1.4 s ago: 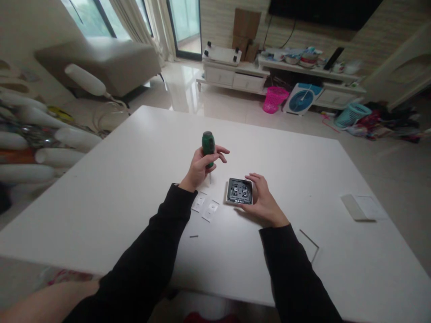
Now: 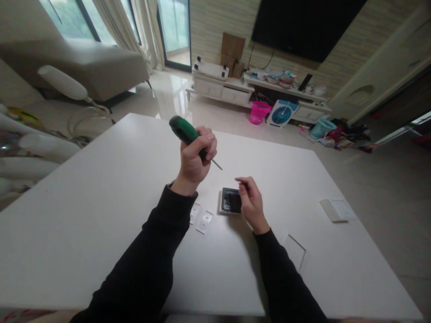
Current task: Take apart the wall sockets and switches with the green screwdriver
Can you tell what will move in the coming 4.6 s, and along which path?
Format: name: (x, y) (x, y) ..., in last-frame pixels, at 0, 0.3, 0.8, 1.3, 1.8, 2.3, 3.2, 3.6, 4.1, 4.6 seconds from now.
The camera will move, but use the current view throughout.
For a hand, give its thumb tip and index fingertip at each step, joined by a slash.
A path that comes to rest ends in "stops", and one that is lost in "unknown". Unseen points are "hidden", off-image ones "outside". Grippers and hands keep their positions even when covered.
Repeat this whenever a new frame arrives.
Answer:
green screwdriver: (195, 144) (204, 149) (222, 166) (223, 167) (212, 159) (208, 158) (218, 163) (219, 163) stops
small metal screw: (238, 181) (246, 187) (248, 188) (246, 189) (245, 182) (244, 181) (234, 186) (234, 186) hidden hidden
left hand: (219, 135)/(200, 149) (222, 137)/(203, 153) (241, 156)/(221, 170) (242, 160)/(221, 173) (231, 149)/(211, 165) (230, 145)/(208, 162) (238, 166)/(217, 172) (237, 166)/(217, 172) (237, 166)/(217, 172) (241, 169)/(220, 175)
right hand: (241, 187)/(235, 184) (248, 184)/(251, 186) (249, 188)/(252, 193) (246, 190)/(249, 191) (250, 189)/(252, 184) (231, 207)/(234, 186) (228, 207)/(233, 185) stops

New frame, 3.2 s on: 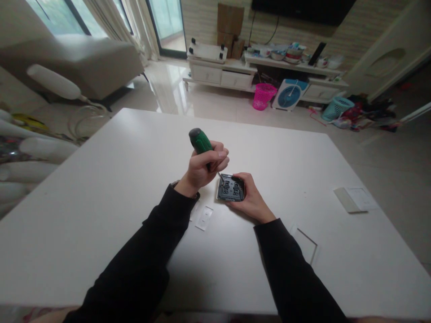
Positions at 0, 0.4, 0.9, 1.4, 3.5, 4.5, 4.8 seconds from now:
green screwdriver: (207, 154) (209, 155) (210, 154) (213, 156) (233, 158) (239, 162) (237, 160)
left hand: (231, 156)/(208, 165) (230, 156)/(208, 165) (231, 157)/(209, 165) (236, 160)/(213, 168) (249, 177)/(242, 152) (238, 172)/(244, 160) (239, 171)/(236, 159)

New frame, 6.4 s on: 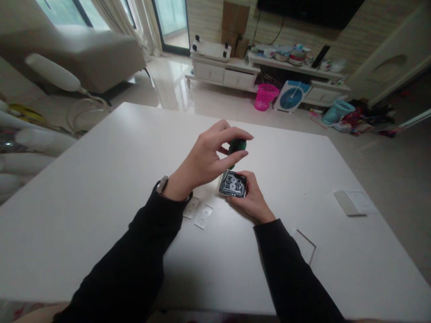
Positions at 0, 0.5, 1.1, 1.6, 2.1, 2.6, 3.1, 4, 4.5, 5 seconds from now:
green screwdriver: (236, 151) (232, 150) (233, 149) (236, 154) (238, 155) (237, 152) (233, 153) (234, 152) (233, 154) (242, 158)
left hand: (246, 154)/(252, 141) (249, 154)/(250, 139) (241, 149)/(255, 134) (241, 160)/(257, 145) (242, 160)/(267, 141) (239, 156)/(263, 140) (239, 161)/(258, 147) (250, 164)/(249, 146) (254, 153)/(247, 147) (265, 162)/(250, 157)

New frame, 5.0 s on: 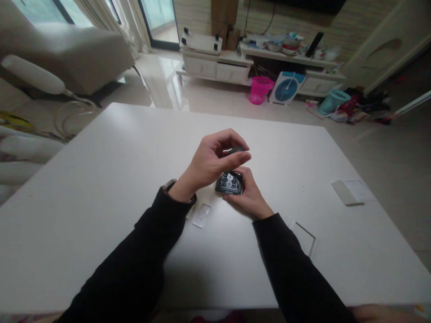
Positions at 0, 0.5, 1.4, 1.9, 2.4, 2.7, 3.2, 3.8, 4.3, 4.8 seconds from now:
green screwdriver: (234, 154) (228, 158) (223, 159) (226, 156) (225, 155) (231, 162) (224, 166) (225, 162) (224, 170) (234, 161)
left hand: (256, 157)/(242, 153) (242, 139)/(234, 146) (233, 124)/(235, 145) (236, 120)/(233, 141) (253, 151)/(233, 154) (249, 139)/(241, 148) (247, 139)/(229, 154) (241, 127)/(238, 155) (256, 154)/(231, 160) (252, 128)/(243, 160)

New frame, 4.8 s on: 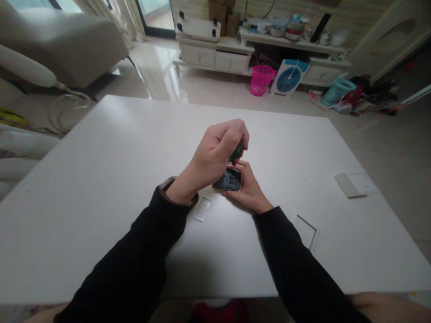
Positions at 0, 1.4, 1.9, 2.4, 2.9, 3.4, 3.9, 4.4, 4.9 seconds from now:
green screwdriver: (236, 153) (234, 152) (229, 166) (239, 152) (230, 161) (233, 147) (231, 157) (201, 140) (202, 144)
left hand: (255, 115)/(244, 151) (259, 143)/(236, 148) (255, 142)/(234, 154) (257, 118)/(247, 146) (257, 132)/(244, 154) (244, 109)/(234, 143) (249, 123)/(237, 158) (189, 63)/(210, 139) (172, 60)/(200, 136)

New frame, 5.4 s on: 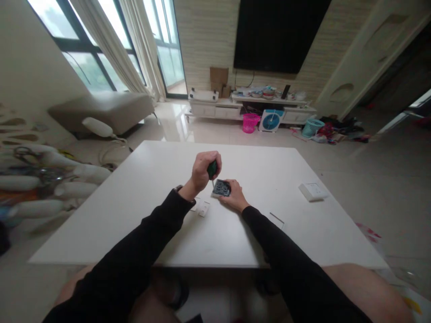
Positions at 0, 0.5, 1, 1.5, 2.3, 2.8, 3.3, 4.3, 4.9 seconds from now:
green screwdriver: (212, 172) (182, 200) (202, 216) (232, 243) (248, 212) (245, 213) (245, 205) stops
square switch module with dark face: (222, 188) (227, 219) stops
white switch rocker cover: (204, 209) (204, 209) (204, 209) (204, 209) (206, 209) (209, 208) (228, 223) (234, 222) (233, 217)
left hand: (217, 152)/(217, 170) (184, 183)/(182, 184) (200, 194)/(200, 197) (227, 224)/(229, 228) (206, 216)/(208, 213) (205, 211)/(208, 206) (224, 230)/(225, 216) (230, 226)/(224, 219) (222, 231)/(226, 215)
right hand: (220, 198)/(223, 183) (228, 237)/(226, 210) (243, 219)/(241, 214) (229, 260)/(228, 245) (247, 212)/(247, 202) (242, 215)/(244, 203) (237, 219)/(234, 210) (234, 234)/(233, 223) (234, 226)/(232, 219)

